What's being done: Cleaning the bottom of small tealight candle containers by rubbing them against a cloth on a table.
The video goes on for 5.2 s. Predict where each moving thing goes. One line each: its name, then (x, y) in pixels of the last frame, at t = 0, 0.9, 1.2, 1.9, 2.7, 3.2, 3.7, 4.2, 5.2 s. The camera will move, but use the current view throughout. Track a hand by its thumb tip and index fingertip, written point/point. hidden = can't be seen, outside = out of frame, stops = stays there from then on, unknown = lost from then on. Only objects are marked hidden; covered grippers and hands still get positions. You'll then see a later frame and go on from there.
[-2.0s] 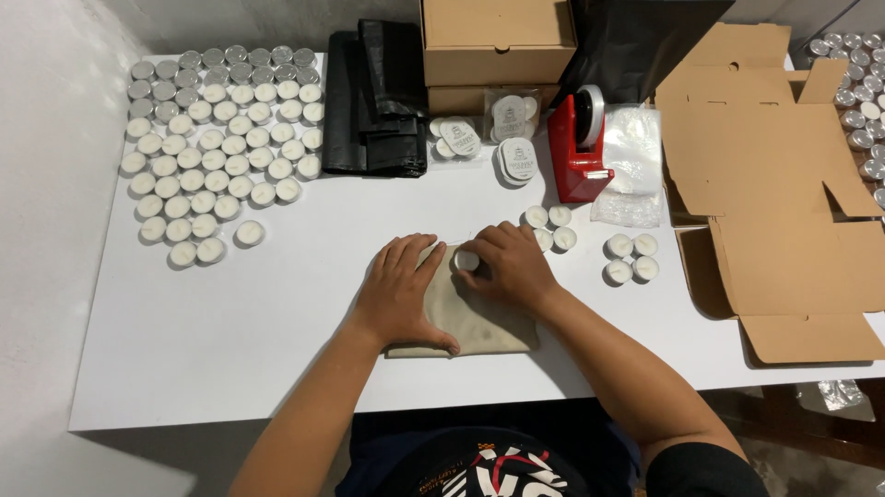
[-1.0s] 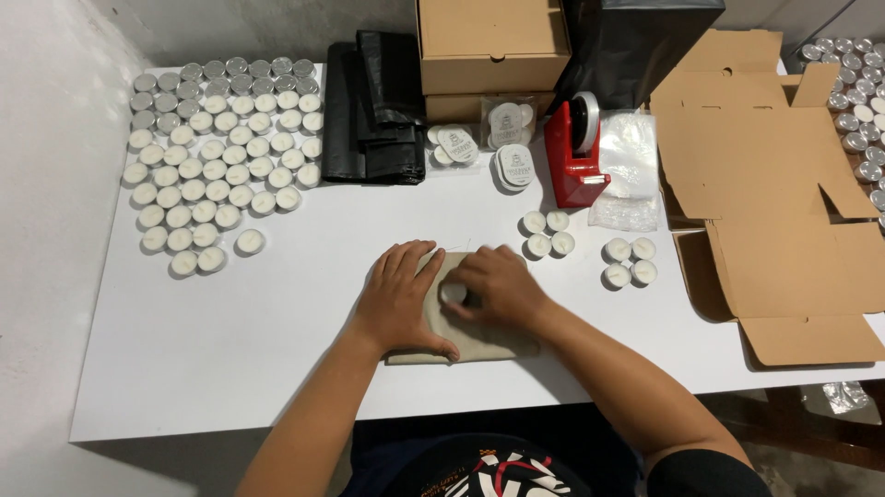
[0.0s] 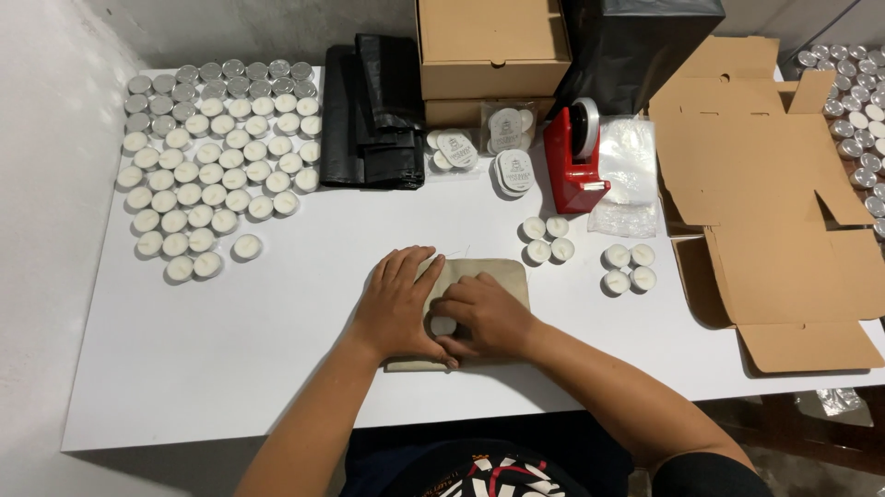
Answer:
tealight candle in metal cup: (442, 324) (455, 290) (442, 324) (440, 327) (448, 292) (449, 301) (447, 317) (450, 324) (450, 293)
right hand: (437, 333)/(436, 307) (449, 309)/(447, 282) (441, 330)/(437, 304) (435, 335)/(429, 310) (447, 303)/(440, 282) (444, 312)/(443, 289) (438, 332)/(440, 306) (442, 337)/(446, 310) (444, 302)/(443, 282)

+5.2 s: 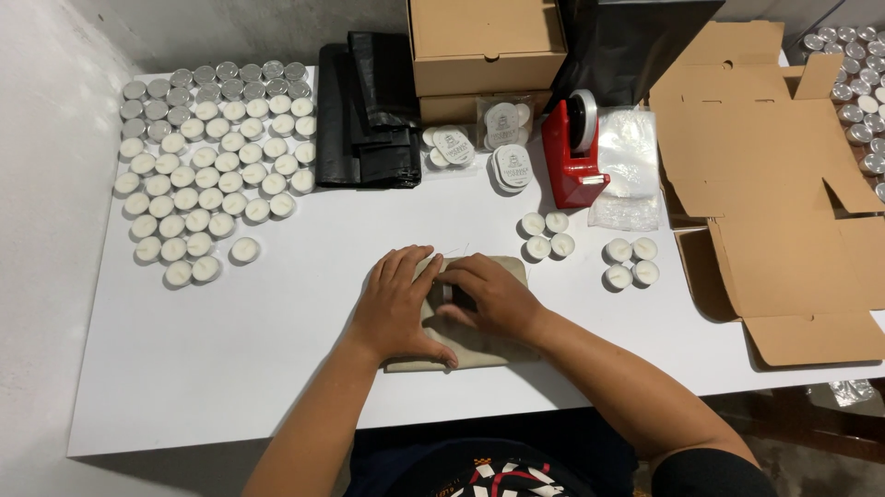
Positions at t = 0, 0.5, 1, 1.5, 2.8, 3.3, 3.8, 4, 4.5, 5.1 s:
tealight candle in metal cup: (448, 293) (446, 284) (448, 283) (450, 284) (449, 282) (450, 283) (453, 289) (449, 301) (452, 287) (451, 313)
right hand: (442, 302)/(441, 281) (441, 301)/(440, 277) (445, 296)/(447, 274) (443, 300)/(449, 278) (446, 300)/(448, 271) (446, 290)/(448, 271) (449, 285)/(449, 276) (438, 318)/(444, 289) (442, 311)/(447, 277) (440, 334)/(445, 299)

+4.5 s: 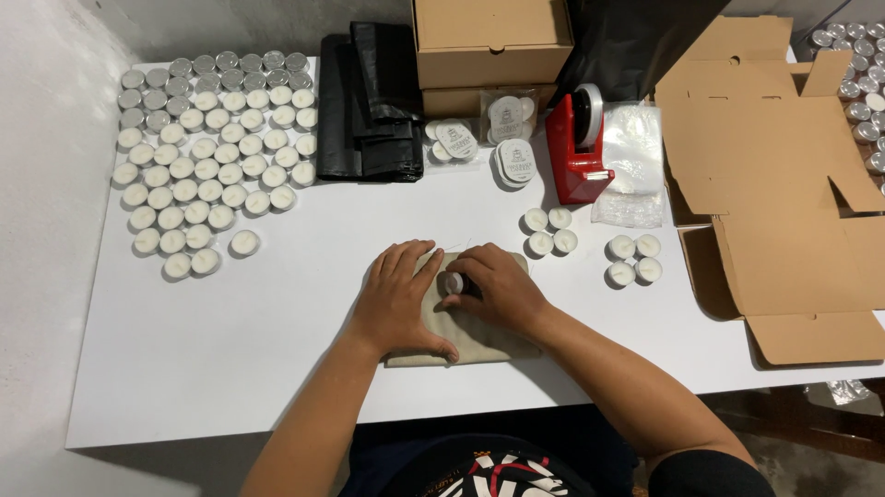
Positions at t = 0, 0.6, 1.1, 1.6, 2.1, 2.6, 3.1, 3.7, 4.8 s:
tealight candle in metal cup: (454, 283) (453, 309) (454, 309) (453, 307) (453, 297) (459, 284) stops
right hand: (443, 307)/(448, 273) (441, 330)/(446, 295) (441, 333)/(445, 300) (442, 326)/(445, 294) (445, 316)/(445, 286) (459, 297)/(446, 272) (453, 300)/(453, 272) (456, 284)/(451, 265) (454, 282)/(452, 270)

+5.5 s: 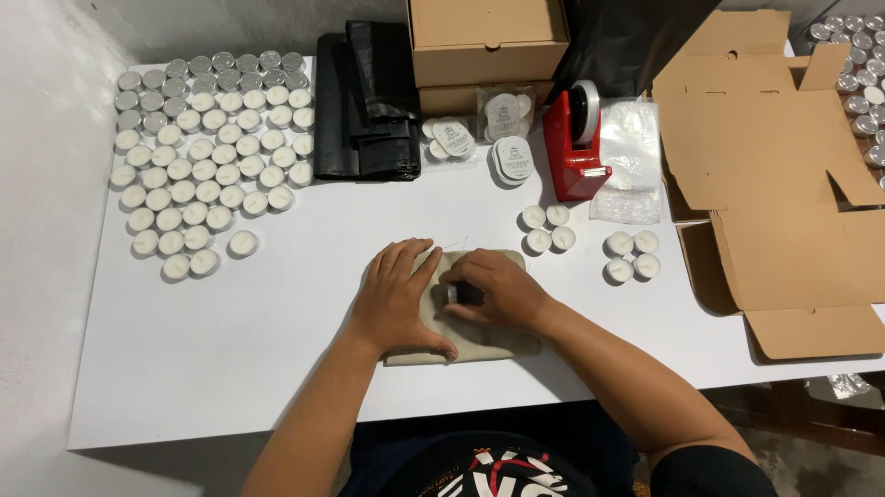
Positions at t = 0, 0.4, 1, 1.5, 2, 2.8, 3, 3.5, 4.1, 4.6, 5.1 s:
right hand: (444, 307)/(448, 280) (450, 284)/(451, 269) (448, 291)/(449, 271) (453, 278)/(451, 268) (449, 281)/(447, 270) (444, 308)/(447, 281) (442, 311)/(444, 289) (443, 322)/(447, 298) (446, 305)/(446, 287) (444, 313)/(446, 287) (444, 314)/(444, 288)

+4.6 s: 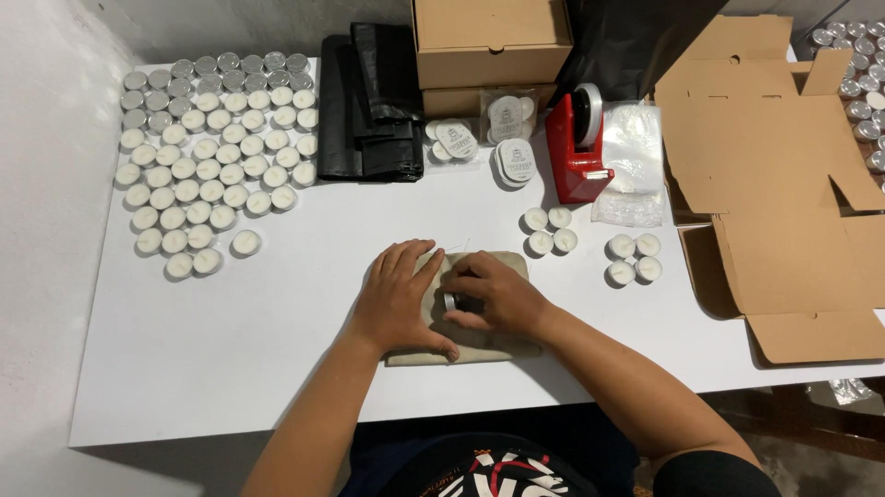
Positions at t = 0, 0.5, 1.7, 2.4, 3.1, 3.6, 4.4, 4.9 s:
tealight candle in metal cup: (449, 301) (452, 304) (452, 302) (453, 291) stops
right hand: (446, 314)/(447, 288) (445, 314)/(445, 288) (445, 313)/(448, 292) (448, 295)/(444, 277) (449, 300)/(446, 275) (458, 303)/(449, 280) (451, 299)/(456, 273) (447, 303)/(460, 272)

